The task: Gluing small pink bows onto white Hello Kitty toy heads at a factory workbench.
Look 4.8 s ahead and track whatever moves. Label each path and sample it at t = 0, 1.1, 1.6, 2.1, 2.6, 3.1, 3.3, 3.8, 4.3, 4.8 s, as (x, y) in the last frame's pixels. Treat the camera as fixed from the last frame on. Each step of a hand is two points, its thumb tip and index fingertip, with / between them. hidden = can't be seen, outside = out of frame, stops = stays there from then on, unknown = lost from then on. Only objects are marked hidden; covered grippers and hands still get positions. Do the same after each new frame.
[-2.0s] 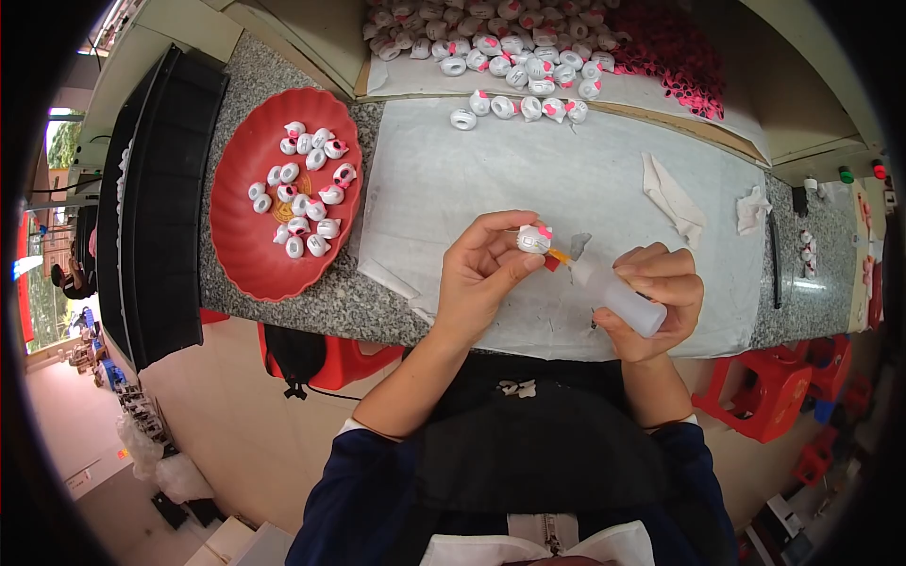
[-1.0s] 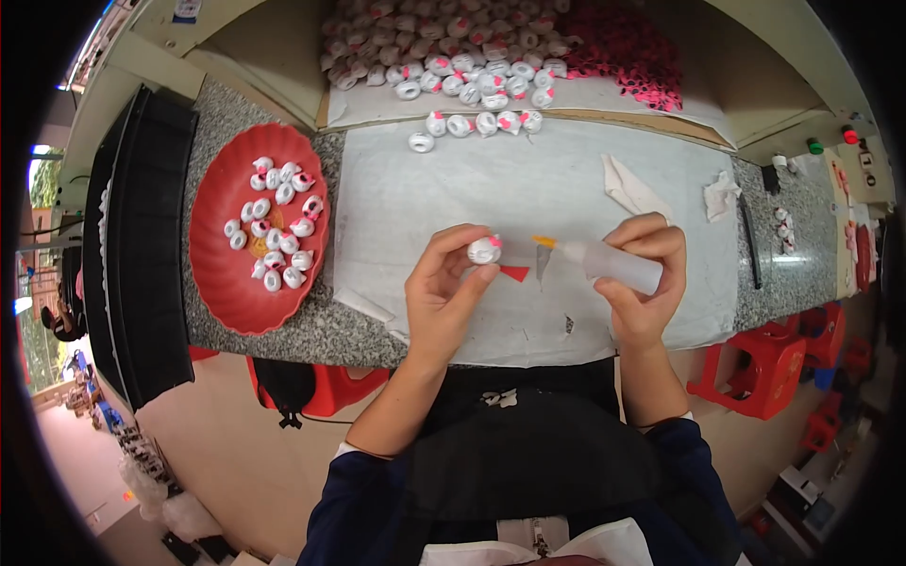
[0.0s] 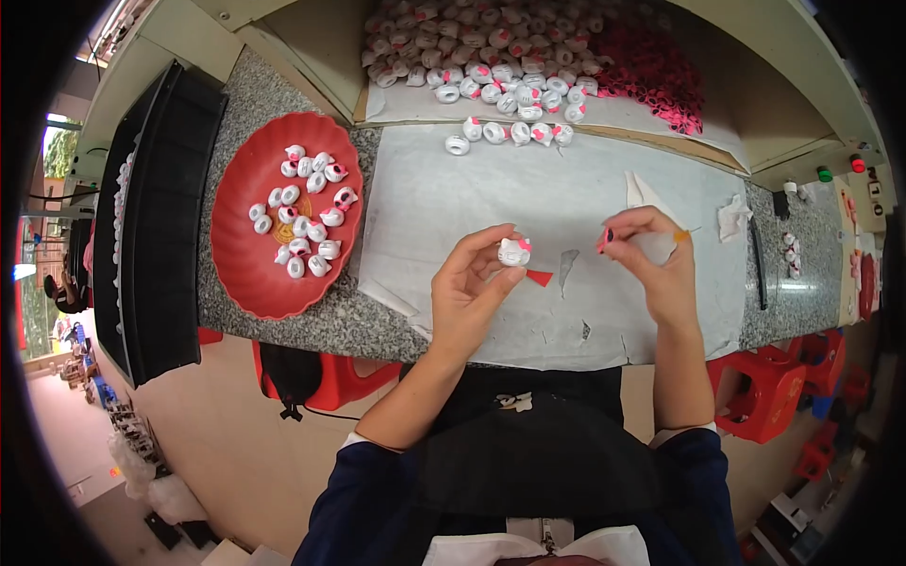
translucent glue bottle with orange nozzle: (654, 246) (598, 274) (590, 282) (592, 281) (596, 281) (590, 282) (605, 292) (605, 288) (682, 270) (673, 276)
white Hello Kitty toy head: (514, 252) (533, 268) (542, 280) (543, 279) (547, 280) (542, 286) (563, 296) (563, 297) (333, 209) (317, 214)
small pink and black bow piece: (604, 241) (536, 276) (543, 291) (544, 289) (549, 292) (544, 297) (562, 308) (562, 308) hidden hidden
left hand: (521, 274)/(509, 232) (536, 286)/(532, 253) (535, 296)/(541, 267) (535, 292)/(539, 262) (538, 298)/(543, 265) (536, 307)/(541, 277) (552, 312)/(557, 284) (552, 314)/(560, 286) (342, 234)/(333, 202) (503, 174)/(510, 150)
right hand: (609, 246)/(610, 219) (551, 278)/(562, 267) (545, 298)/(548, 265) (549, 295)/(547, 265) (554, 294)/(551, 267) (549, 305)/(549, 274) (561, 311)/(566, 277) (566, 310)/(567, 282) (646, 263)/(650, 258) (640, 273)/(656, 253)

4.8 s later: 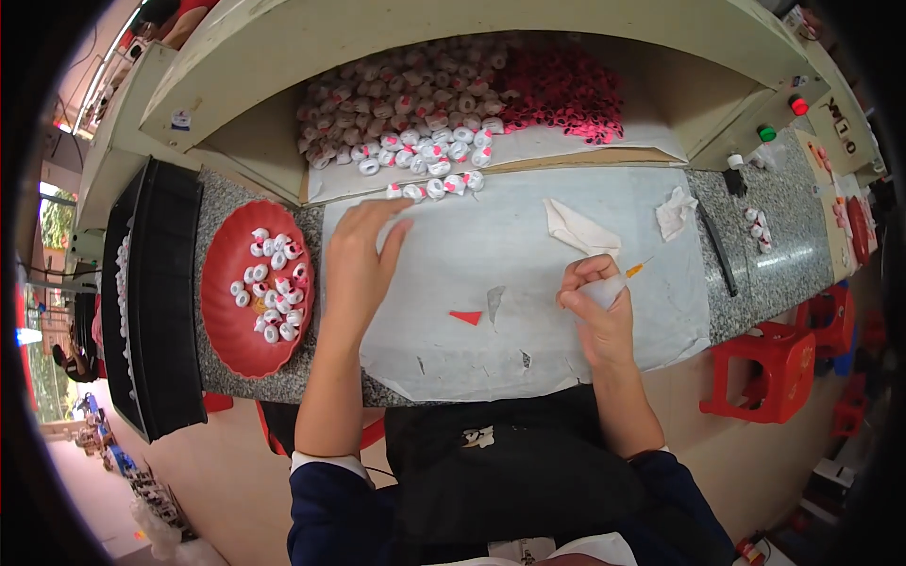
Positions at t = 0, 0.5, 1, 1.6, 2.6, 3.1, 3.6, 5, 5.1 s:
translucent glue bottle with orange nozzle: (603, 290) (577, 279) (564, 251) (511, 333) (508, 339) (504, 340) (506, 344) (567, 174) (538, 243)
white Hello Kitty toy head: (386, 223) (395, 234) (436, 292) (439, 299) (444, 302) (447, 306) (452, 304) (439, 298) (450, 310)
small pink and black bow piece: hidden hidden hidden hidden hidden hidden hidden (523, 181) (488, 256)
left hand: (416, 231)/(417, 209) (406, 242)/(396, 218) (438, 304)/(440, 280) (448, 317)/(433, 283) (453, 321)/(438, 286) (460, 323)/(448, 290) (457, 318)/(452, 291) (448, 314)/(433, 284) (457, 324)/(445, 293)
right hand: (567, 294)/(581, 271) (582, 296)/(576, 259) (570, 266)/(581, 230) (490, 358)/(528, 319) (485, 363)/(518, 326) (483, 363)/(519, 330) (482, 365)/(507, 329) (535, 189)/(532, 181) (502, 261)/(499, 257)

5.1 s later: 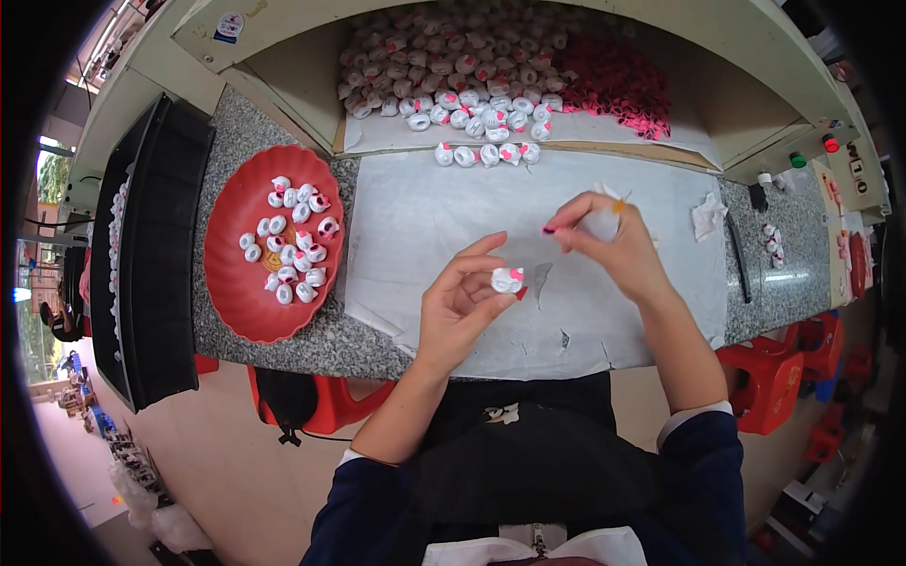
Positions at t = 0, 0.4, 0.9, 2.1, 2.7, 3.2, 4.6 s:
translucent glue bottle with orange nozzle: (602, 224) (578, 262) (575, 277) (569, 288) (571, 289) (573, 296) (570, 283)
white Hello Kitty toy head: (507, 280) (508, 282) (507, 272) (522, 292) (523, 290) (524, 303) (516, 279)
small pink and black bow piece: (549, 229) (529, 267) (514, 288) (519, 302) (522, 300) (526, 313) (516, 287)
left hand: (510, 296)/(501, 261) (513, 301)/(506, 264) (507, 289)/(502, 257) (512, 309)/(515, 280) (515, 307)/(517, 278) (523, 321)/(521, 290) (522, 298)/(516, 266)
right hand: (563, 236)/(560, 231) (535, 270)/(538, 264) (531, 287)/(536, 279) (524, 307)/(520, 277) (529, 307)/(526, 277) (532, 316)/(527, 288) (529, 289)/(526, 257)

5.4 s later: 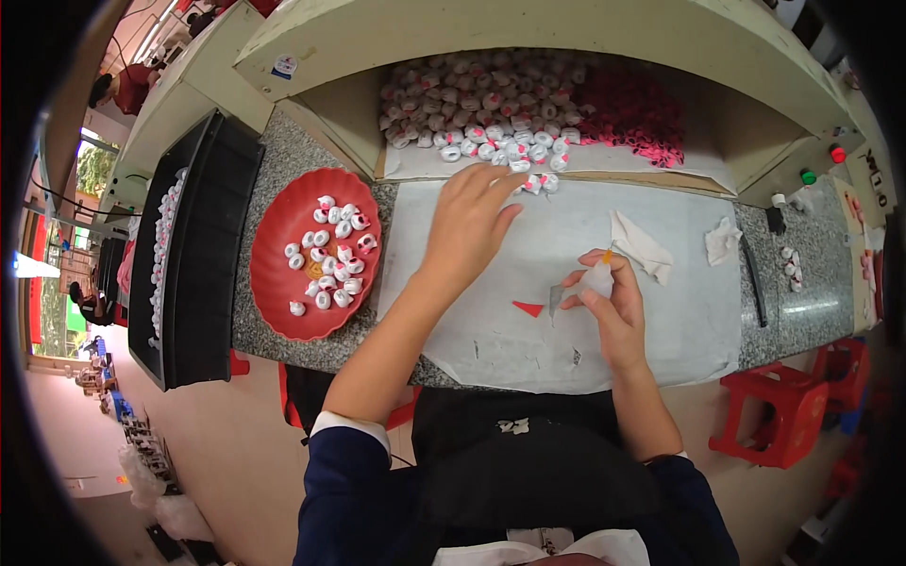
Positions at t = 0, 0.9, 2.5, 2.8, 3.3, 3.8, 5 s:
translucent glue bottle with orange nozzle: (597, 280) (620, 279) (576, 323) (577, 324) (572, 328) (579, 321) (635, 149)
white Hello Kitty toy head: (558, 163) (508, 283) (511, 289) (511, 290) (513, 294) (512, 290) (503, 286)
left hand: (517, 210)/(520, 177) (514, 297)/(510, 271) (516, 306)/(508, 271) (515, 307)/(509, 273) (519, 308)/(517, 278) (515, 305)/(509, 272) (508, 302)/(499, 271)
right hand: (587, 294)/(589, 264) (617, 291)/(632, 267) (553, 342)/(592, 313) (553, 343)/(591, 312) (549, 345)/(586, 316) (558, 337)/(591, 311) (607, 149)/(616, 145)

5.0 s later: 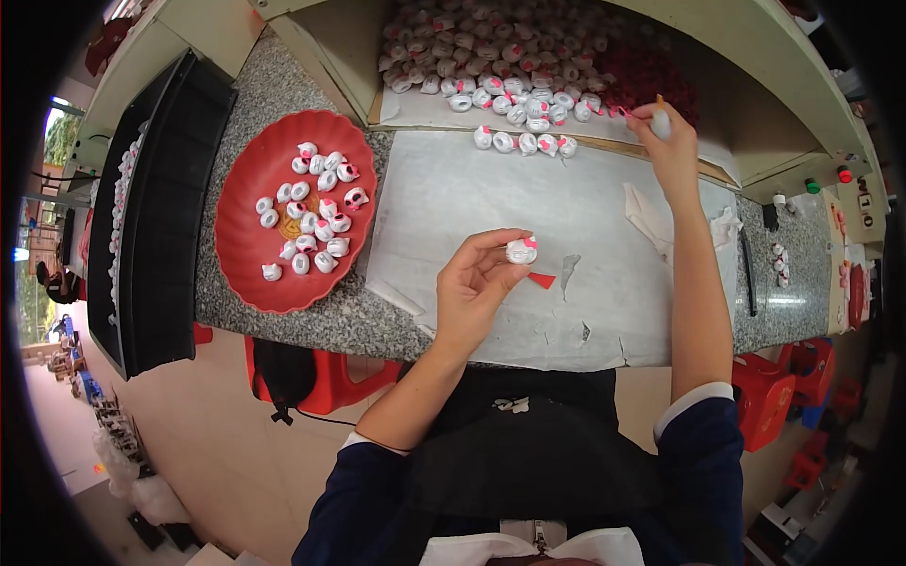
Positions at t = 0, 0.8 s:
translucent glue bottle with orange nozzle: (661, 123) (602, 273)
white Hello Kitty toy head: (521, 250) (539, 267)
small pink and black bow piece: (623, 113) (544, 275)
left hand: (524, 269)/(517, 234) (536, 284)/(541, 251)
right hand: (633, 118)/(641, 116) (559, 277)/(565, 271)

